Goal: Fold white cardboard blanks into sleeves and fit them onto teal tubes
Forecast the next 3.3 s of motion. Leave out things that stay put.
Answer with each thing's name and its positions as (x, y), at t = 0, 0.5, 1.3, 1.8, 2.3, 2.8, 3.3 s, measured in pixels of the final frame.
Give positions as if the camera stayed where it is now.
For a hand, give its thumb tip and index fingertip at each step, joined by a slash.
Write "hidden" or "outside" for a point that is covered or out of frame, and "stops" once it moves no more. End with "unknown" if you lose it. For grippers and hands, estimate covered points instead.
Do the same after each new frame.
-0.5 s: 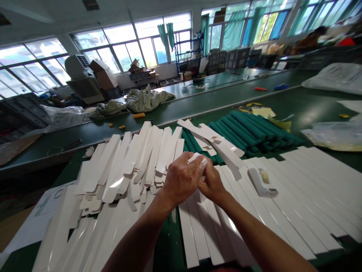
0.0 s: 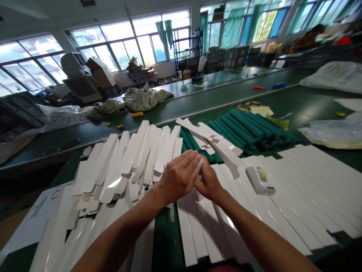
long white cardboard sleeve: (198, 172) (198, 170) (200, 176) (201, 180) (198, 179) (198, 169) (201, 171)
left hand: (197, 169)/(205, 158) (196, 169)/(204, 154) (195, 168)/(202, 155) (197, 171)/(204, 159) (196, 171)/(200, 157) (201, 170)/(195, 152) (203, 173)/(197, 155)
right hand: (190, 173)/(193, 156) (191, 171)/(191, 160) (274, 182)/(271, 185) (268, 184)/(278, 189) (265, 193)/(273, 198) (225, 175)/(228, 181) (203, 163)/(210, 173)

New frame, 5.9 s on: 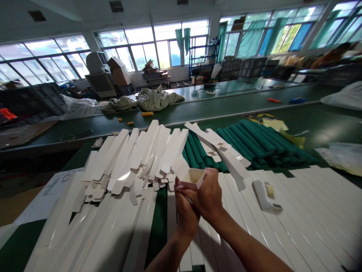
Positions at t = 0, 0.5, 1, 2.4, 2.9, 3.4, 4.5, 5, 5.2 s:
long white cardboard sleeve: (192, 181) (173, 169) (185, 166) (211, 171) (207, 167) (213, 172) (209, 172) (212, 176) (210, 173)
bundle of teal tubes: (199, 153) (200, 149) (204, 145) hidden hidden (220, 153) hidden hidden hidden
right hand: (182, 184)/(199, 173) (200, 155)/(205, 158) (208, 148)/(213, 148) unknown

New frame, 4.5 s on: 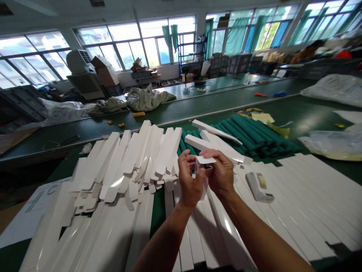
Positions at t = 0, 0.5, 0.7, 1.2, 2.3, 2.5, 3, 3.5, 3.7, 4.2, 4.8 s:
long white cardboard sleeve: (204, 170) (207, 174) (205, 171) (206, 174) (207, 166) (212, 174) (213, 180) (212, 184) (211, 185) (201, 182) (205, 170)
left hand: (201, 164)/(191, 150) (208, 175)/(207, 156) (205, 169)/(208, 155) (207, 170)/(214, 159) (204, 169)/(217, 157) (202, 168)/(216, 156) (205, 172)/(219, 160) (203, 175)/(217, 164) (205, 175)/(219, 164) (203, 168)/(207, 153) (205, 169)/(204, 152)
right hand: (207, 158)/(206, 158) (205, 182)/(211, 153) (197, 177)/(204, 153) (194, 176)/(201, 152) (195, 173)/(196, 155) (215, 175)/(217, 157) (269, 188)/(268, 191) (269, 193)/(274, 197) (268, 197)/(272, 202) (258, 199)/(265, 206) (208, 162)/(213, 161)

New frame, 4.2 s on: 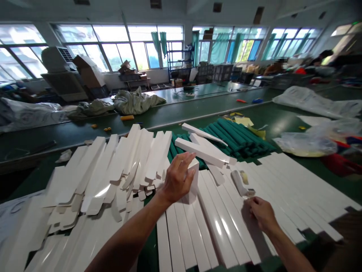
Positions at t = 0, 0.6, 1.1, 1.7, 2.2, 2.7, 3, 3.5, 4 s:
long white cardboard sleeve: (192, 183) (195, 171) (190, 175) (171, 188) (150, 257) (152, 254) (151, 257) stops
long white cardboard sleeve: hidden hidden hidden hidden hidden hidden (126, 247) outside (172, 199)
left hand: (193, 169)/(196, 155) (195, 171)/(193, 154) (192, 175)/(198, 161) (179, 191)/(163, 178) (153, 221)/(151, 224) (150, 209)/(147, 205) (125, 252)/(121, 235) outside/(119, 247) (165, 199)/(134, 179)
right hand: (243, 196)/(249, 202) (197, 164)/(202, 163) (197, 166)/(202, 170) (171, 212)/(169, 205) (179, 205)/(181, 210) (186, 164)/(189, 157) (186, 165)/(185, 156) (164, 203)/(161, 181) (182, 232)/(179, 220)

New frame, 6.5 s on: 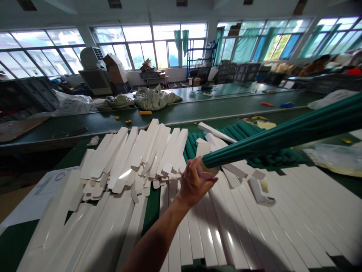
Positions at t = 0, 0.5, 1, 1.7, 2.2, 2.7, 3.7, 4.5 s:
long white cardboard sleeve: (206, 168) (217, 171) (222, 170) (205, 166) (204, 168) (204, 165) (204, 172) (208, 176)
bundle of teal tubes: hidden hidden (259, 112) (206, 161) hidden hidden hidden hidden
left hand: (215, 178)/(199, 158) (221, 172)/(208, 153) (226, 174)/(212, 157) (215, 173)/(196, 152) (199, 162)/(200, 152) (202, 166)/(203, 151) (203, 170)/(211, 158) (200, 170)/(212, 159)

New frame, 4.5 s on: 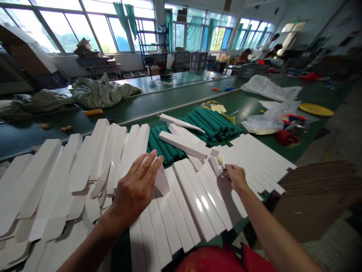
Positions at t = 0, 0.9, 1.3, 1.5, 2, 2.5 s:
long white cardboard sleeve: (162, 180) (158, 181) (150, 184) (148, 187) (153, 183) (152, 176)
left hand: (154, 174)/(164, 159) (151, 175)/(161, 159) (147, 170)/(152, 156) (147, 170)/(152, 156) (156, 170)/(142, 147) (154, 170)/(138, 149)
right hand: (224, 164)/(223, 167) (221, 173)/(225, 177) (223, 175)/(225, 177) (223, 177)/(224, 178) (181, 171)/(185, 171) (152, 163)/(162, 163)

